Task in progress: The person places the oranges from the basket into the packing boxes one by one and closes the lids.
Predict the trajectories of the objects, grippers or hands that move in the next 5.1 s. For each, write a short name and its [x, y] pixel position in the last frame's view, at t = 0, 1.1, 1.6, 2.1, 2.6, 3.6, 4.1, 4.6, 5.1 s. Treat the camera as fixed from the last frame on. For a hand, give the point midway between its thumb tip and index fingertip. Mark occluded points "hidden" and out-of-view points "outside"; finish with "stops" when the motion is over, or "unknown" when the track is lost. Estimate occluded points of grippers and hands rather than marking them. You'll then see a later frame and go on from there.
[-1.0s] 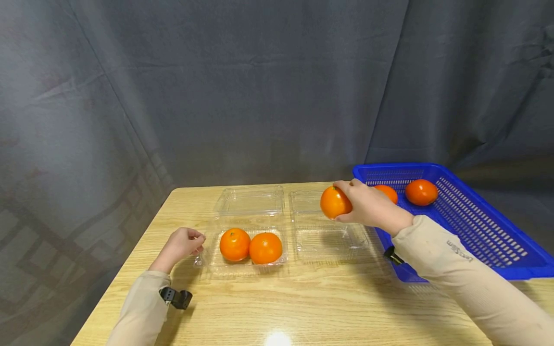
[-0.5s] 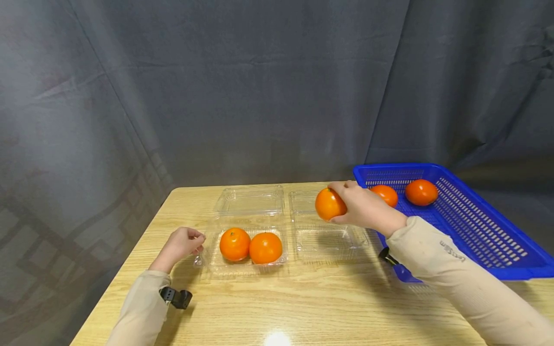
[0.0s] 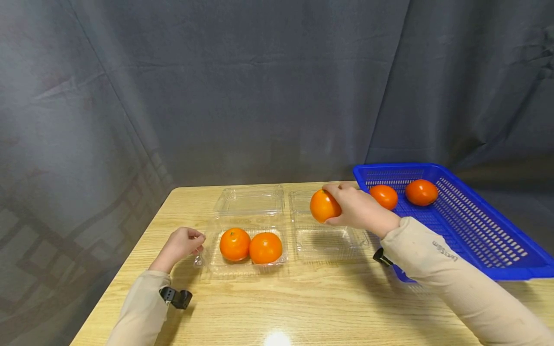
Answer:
orange: [325, 206] [316, 209] [310, 210] [305, 212] [301, 213] [294, 216] [291, 216] [288, 216] [285, 216]
right hand: [329, 206] [319, 210] [313, 212] [308, 214] [302, 216] [295, 219] [292, 219] [289, 219] [286, 218]

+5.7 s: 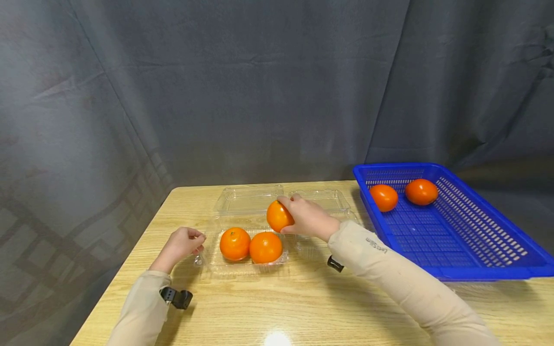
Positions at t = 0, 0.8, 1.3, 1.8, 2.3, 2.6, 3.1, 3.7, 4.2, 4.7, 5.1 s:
orange: [280, 215] [275, 216] [273, 214] [267, 214] [262, 215] [260, 215] [256, 216] [250, 218] stops
right hand: [281, 217] [275, 218] [273, 214] [267, 214] [261, 216] [259, 215] [255, 216] [250, 217] stops

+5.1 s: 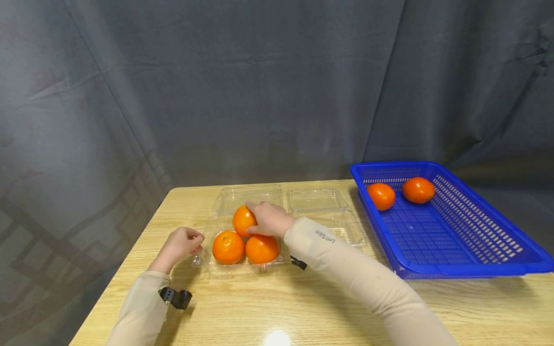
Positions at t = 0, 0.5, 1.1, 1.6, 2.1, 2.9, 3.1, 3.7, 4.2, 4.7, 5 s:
left hand: [202, 242] [202, 242] [203, 242] [205, 230] [214, 207] [216, 205] [215, 205] [215, 202] stops
right hand: [247, 219] [249, 226] [249, 225] [263, 210] [276, 203] [275, 205] [275, 204] [276, 200] [279, 197] stops

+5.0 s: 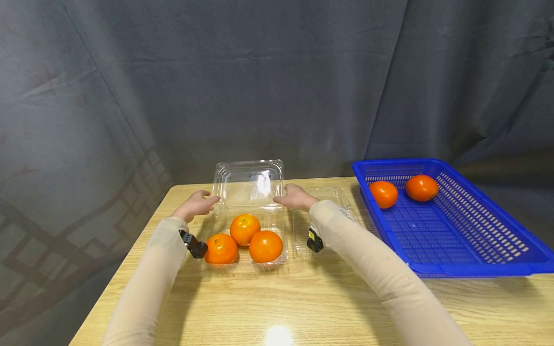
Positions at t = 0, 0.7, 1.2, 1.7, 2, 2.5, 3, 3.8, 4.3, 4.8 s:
left hand: [214, 197] [215, 196] [215, 196] [214, 195] [215, 192] [212, 185] [210, 182] [205, 176] [203, 174] [199, 170]
right hand: [281, 196] [282, 193] [282, 193] [282, 192] [283, 191] [283, 188] [284, 186] [284, 180] stops

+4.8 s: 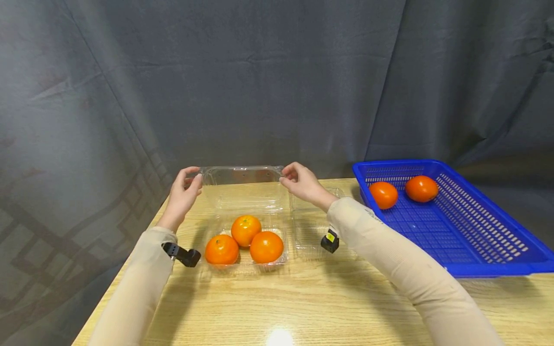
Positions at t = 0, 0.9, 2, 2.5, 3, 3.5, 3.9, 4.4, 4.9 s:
clear plastic clamshell box: [244, 218] [244, 221] [243, 224] [243, 226] [243, 229] [244, 231] stops
left hand: [199, 171] [195, 176] [192, 187] [194, 194] [193, 201] [193, 209] [192, 213] [192, 223] [193, 230]
right hand: [284, 177] [282, 182] [281, 190] [282, 195] [283, 202] [283, 209] [283, 214] [284, 222] [284, 231]

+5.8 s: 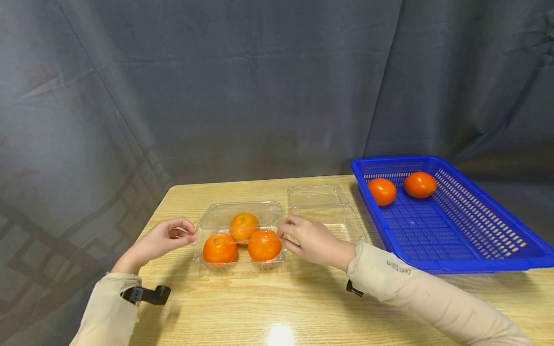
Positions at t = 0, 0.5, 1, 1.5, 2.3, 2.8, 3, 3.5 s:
left hand: [194, 240] [194, 244] [195, 248] [196, 252] [195, 253] [195, 259] stops
right hand: [284, 244] [284, 251] [285, 256] [285, 260] [285, 263] [286, 262] [286, 261] [287, 257]

